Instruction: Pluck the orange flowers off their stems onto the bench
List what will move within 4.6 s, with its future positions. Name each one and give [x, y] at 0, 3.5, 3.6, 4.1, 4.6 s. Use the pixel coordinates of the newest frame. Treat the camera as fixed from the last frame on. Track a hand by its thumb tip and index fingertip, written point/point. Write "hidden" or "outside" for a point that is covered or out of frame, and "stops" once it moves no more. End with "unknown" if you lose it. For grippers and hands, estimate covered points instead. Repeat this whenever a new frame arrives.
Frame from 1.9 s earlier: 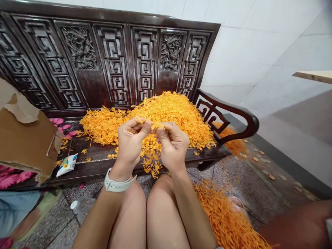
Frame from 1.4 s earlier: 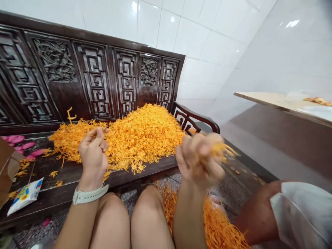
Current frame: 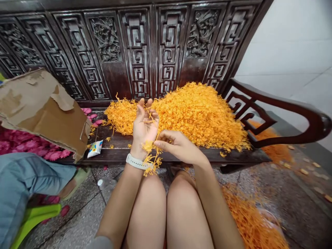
orange flower sprig: [151, 142] [143, 115] [142, 116] [155, 124] [163, 134]
left hand: [141, 100]/[150, 99] [150, 112]/[154, 118] [148, 111]/[152, 118] [166, 121]/[162, 131] [175, 134]/[166, 141]
right hand: [153, 145]/[158, 147] [212, 106]/[199, 108] [184, 118]/[187, 114] [189, 113]/[192, 114] [204, 113]/[195, 120]

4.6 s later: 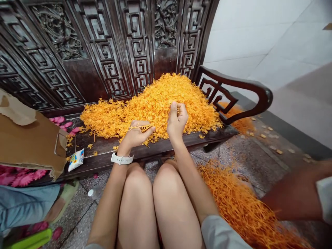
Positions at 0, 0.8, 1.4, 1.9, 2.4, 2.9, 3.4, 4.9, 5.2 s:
orange flower sprig: [144, 129] [122, 122] [123, 130] [118, 124] [129, 123] [130, 124] [130, 120] [136, 126] [136, 123]
left hand: [155, 127]/[148, 136] [129, 114]/[131, 120] [135, 117]/[136, 119] [126, 117]/[128, 121] [136, 117]/[134, 119] [139, 119]/[137, 121] [137, 114]/[140, 118] [149, 120]/[145, 123] [150, 121]/[145, 124]

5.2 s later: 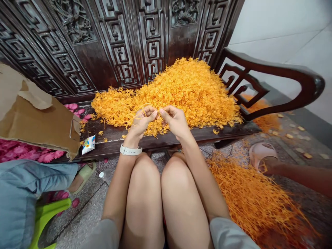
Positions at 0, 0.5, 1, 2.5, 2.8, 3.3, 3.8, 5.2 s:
orange flower sprig: [148, 113] [145, 125] [134, 119] [127, 110] [142, 110] [150, 118] [151, 115] [145, 118]
left hand: [162, 110]/[157, 114] [168, 117]/[163, 119] [148, 104]/[144, 106] [137, 100]/[132, 105] [154, 103]/[145, 107] [166, 110]/[158, 113] [166, 107]/[162, 109] [156, 112]/[152, 111]
right hand: [159, 109]/[162, 113] [166, 125]/[171, 132] [250, 80]/[223, 82] [217, 88]/[201, 82] [162, 114]/[166, 103] [159, 118]/[160, 119] [161, 113]/[163, 113] [276, 173]/[259, 172]

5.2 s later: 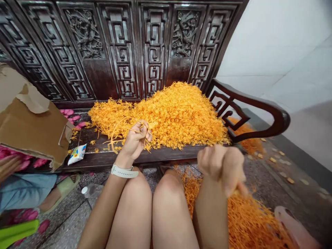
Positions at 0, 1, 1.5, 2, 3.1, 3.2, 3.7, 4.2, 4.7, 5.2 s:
orange flower sprig: [139, 133] [151, 144] [97, 151] hidden hidden hidden hidden hidden hidden hidden
left hand: [150, 128]/[146, 127] [151, 134]/[151, 137] [119, 131]/[117, 127] [178, 164]/[172, 151] [109, 110]/[108, 113] [119, 96]/[118, 98] [127, 90]/[130, 87] [122, 89]/[127, 89] [138, 87]/[138, 93] [153, 98]/[154, 101]

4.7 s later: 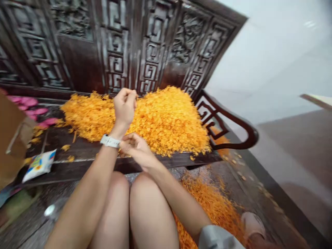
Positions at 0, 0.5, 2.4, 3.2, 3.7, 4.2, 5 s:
orange flower sprig: hidden hidden [98, 111] [104, 96] [124, 100] [145, 105] [143, 99]
left hand: [139, 89]/[138, 97] [155, 105]/[155, 109] [108, 127]/[105, 117] [100, 123]/[83, 112] [91, 125]/[77, 116] [142, 105]/[139, 111] [143, 112]/[143, 116]
right hand: [119, 145]/[125, 140] [119, 154]/[130, 144] [94, 110]/[95, 109] [112, 84]/[118, 94] unknown

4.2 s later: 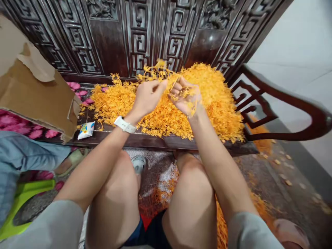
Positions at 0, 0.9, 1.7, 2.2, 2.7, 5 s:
orange flower sprig: [167, 80] [165, 74] [163, 92] [151, 74] hidden hidden
left hand: [163, 78]/[160, 87] [164, 89]/[164, 93] [159, 90]/[157, 98] [150, 86]/[149, 91] unknown
right hand: [179, 69]/[176, 86] [169, 82]/[167, 85] [155, 99]/[161, 104] [149, 104]/[159, 109] [150, 118]/[161, 125] [178, 100]/[173, 89]

